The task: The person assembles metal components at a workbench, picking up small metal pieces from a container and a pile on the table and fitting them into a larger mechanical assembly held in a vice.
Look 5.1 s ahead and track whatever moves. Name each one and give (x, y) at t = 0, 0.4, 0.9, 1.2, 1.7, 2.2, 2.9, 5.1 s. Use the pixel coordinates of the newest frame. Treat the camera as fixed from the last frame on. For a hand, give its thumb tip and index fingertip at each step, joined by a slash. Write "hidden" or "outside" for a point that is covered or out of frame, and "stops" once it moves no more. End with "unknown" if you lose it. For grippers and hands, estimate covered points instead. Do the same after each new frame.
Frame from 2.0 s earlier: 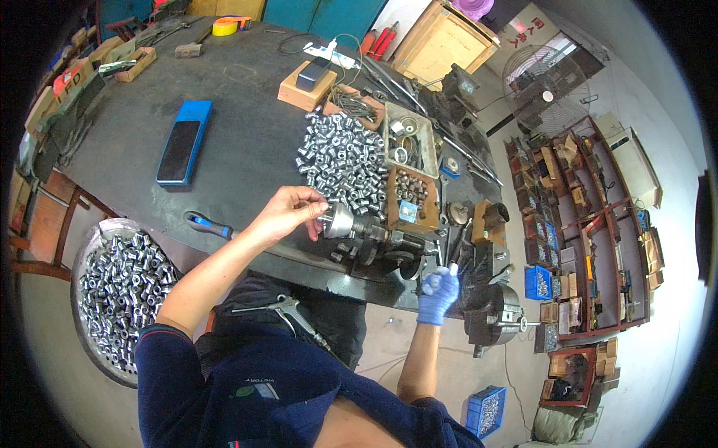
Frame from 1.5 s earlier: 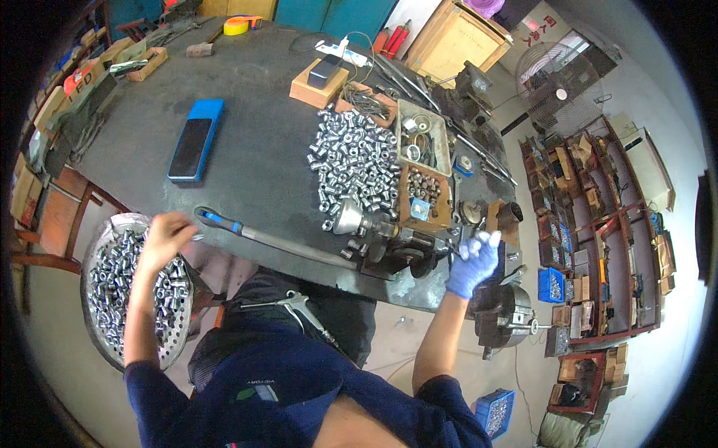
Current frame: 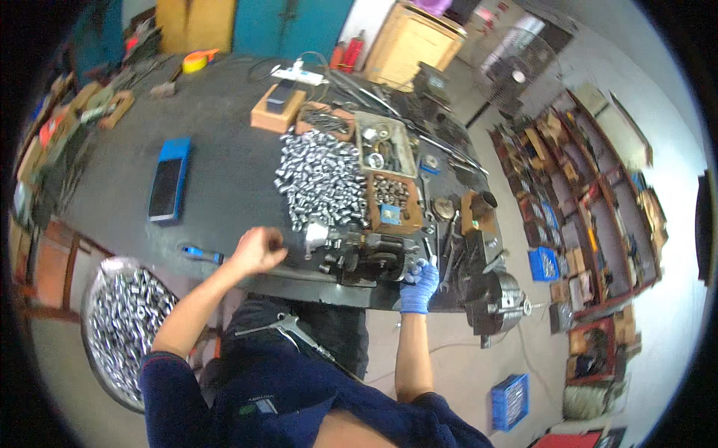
hand crank of the bench machine: (416, 265) (424, 263) (428, 265) (430, 265) (428, 267) (430, 229) (422, 257) (423, 264)
small silver metal fitting: (276, 245) (304, 228) (308, 228) (309, 230) (306, 229) (307, 228) (306, 231) hidden
left hand: (281, 248)/(279, 246) (301, 228)/(305, 224) (306, 232)/(309, 227) (307, 229)/(310, 226) (305, 230)/(305, 229) (306, 234)/(309, 225) (304, 233)/(305, 227) (312, 267)/(308, 258)
right hand: (435, 259)/(425, 262) (437, 257)/(426, 262) (445, 262)/(432, 267) (458, 258)/(441, 267) (456, 260)/(439, 266) (453, 206)/(440, 215) (433, 253)/(422, 256) (438, 257)/(425, 262)

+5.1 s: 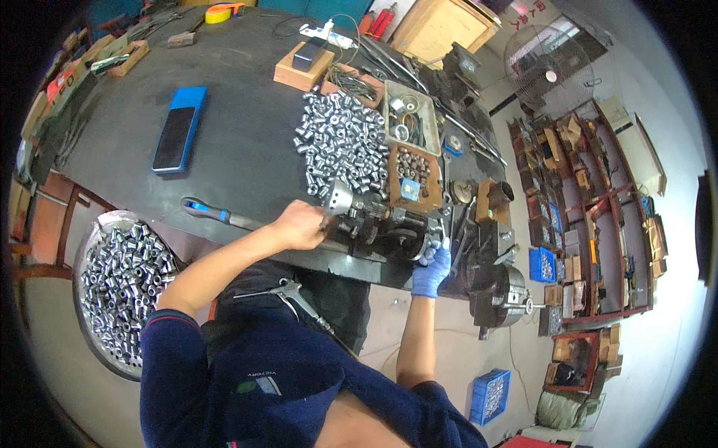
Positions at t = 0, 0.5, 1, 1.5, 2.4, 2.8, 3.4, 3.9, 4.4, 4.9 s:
hand crank of the bench machine: (435, 245) (436, 243) (453, 242) (441, 223) (453, 247) (443, 208) (436, 229) (435, 241) (436, 244) (440, 251)
small silver metal fitting: (326, 225) (324, 195) (324, 196) (326, 196) (319, 195) (289, 197) hidden hidden hidden hidden
small silver metal fitting: hidden hidden hidden hidden hidden hidden hidden (309, 195) (307, 185) (326, 194)
left hand: (323, 235)/(319, 225) (323, 198)/(326, 191) (324, 202)/(328, 192) (323, 202)/(327, 191) (317, 192)/(319, 190) (282, 192)/(284, 189) (260, 201)/(250, 194) (305, 206)/(307, 197) (310, 198)/(310, 190) (324, 200)/(329, 189)
right hand: (451, 241)/(438, 245) (449, 240)/(439, 241) (493, 234)/(469, 239) (441, 217)/(433, 214) (486, 237)/(467, 241) (461, 188)/(452, 194) (445, 226)/(437, 226) (446, 236)/(437, 238) (452, 239)/(440, 241) (461, 248)/(446, 252)

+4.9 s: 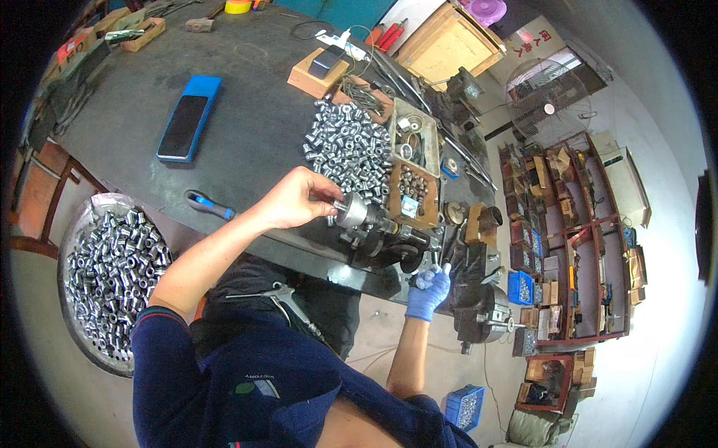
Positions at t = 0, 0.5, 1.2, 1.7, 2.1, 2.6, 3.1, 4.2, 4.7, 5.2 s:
hand crank of the bench machine: (432, 269) (441, 234) (445, 230) (430, 251) (451, 251) (431, 249) (427, 265) (439, 235) (428, 253) (451, 256)
small silver metal fitting: (339, 205) (340, 207) (338, 205) (336, 205) (198, 209) hidden hidden hidden hidden hidden
small silver metal fitting: hidden hidden hidden hidden hidden hidden (318, 195) (340, 205) (337, 205) (333, 206)
left hand: (336, 211)/(342, 201) (336, 215)/(341, 201) (341, 201)/(336, 209) (339, 199)/(334, 208) (196, 202)/(193, 207) (300, 202)/(302, 188) (319, 199)/(319, 195) (337, 212)/(342, 200) (338, 209)/(339, 202) (338, 197)/(337, 197)
right hand: (452, 268)/(438, 270) (470, 220)/(456, 224) (469, 214)/(458, 218) (438, 245)/(428, 243) (488, 243)/(473, 243) (437, 249)/(428, 241) (441, 260)/(430, 262) (461, 225)/(447, 226) (434, 247)/(426, 247) (486, 252)/(468, 251)

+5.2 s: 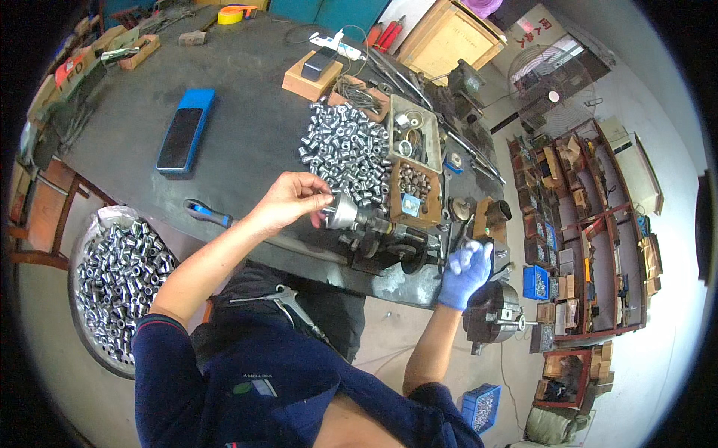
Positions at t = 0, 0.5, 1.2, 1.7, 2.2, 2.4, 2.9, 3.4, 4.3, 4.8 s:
hand crank of the bench machine: (455, 253) (443, 226) (433, 253) (429, 261) (435, 263) (436, 261) (444, 273) (442, 242) (441, 272) (455, 240)
small silver metal fitting: (328, 207) (289, 203) (133, 234) hidden hidden hidden hidden hidden hidden hidden
small silver metal fitting: hidden hidden hidden hidden (316, 215) (332, 205) (332, 209) (337, 207) (325, 206) (187, 229)
left hand: (331, 198)/(331, 198) (291, 192)/(291, 190) (139, 233)/(137, 224) (333, 222)/(327, 214) (320, 223)/(320, 216) (327, 209)/(334, 199) (330, 216)/(336, 205) (333, 216)/(339, 202) (327, 200)/(323, 211) (183, 226)/(183, 225)
right hand: (492, 248)/(473, 247) (458, 212)/(451, 213) (447, 247)/(441, 242) (447, 254)/(436, 257) (451, 257)/(440, 260) (449, 257)/(441, 253) (474, 266)/(455, 268) (454, 225)/(443, 226) (472, 267)/(454, 266) (487, 231)/(478, 230)

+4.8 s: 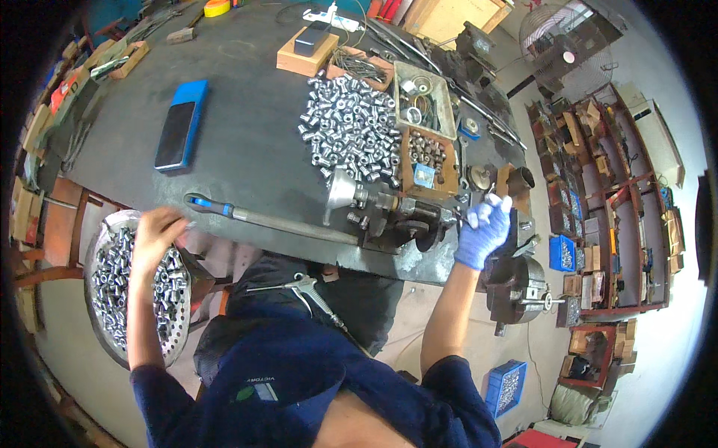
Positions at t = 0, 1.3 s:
hand crank of the bench machine: (473, 214) (457, 231)
left hand: (183, 222)/(183, 221) (329, 189)/(334, 179)
right hand: (508, 203)/(498, 202) (473, 223)/(457, 217)

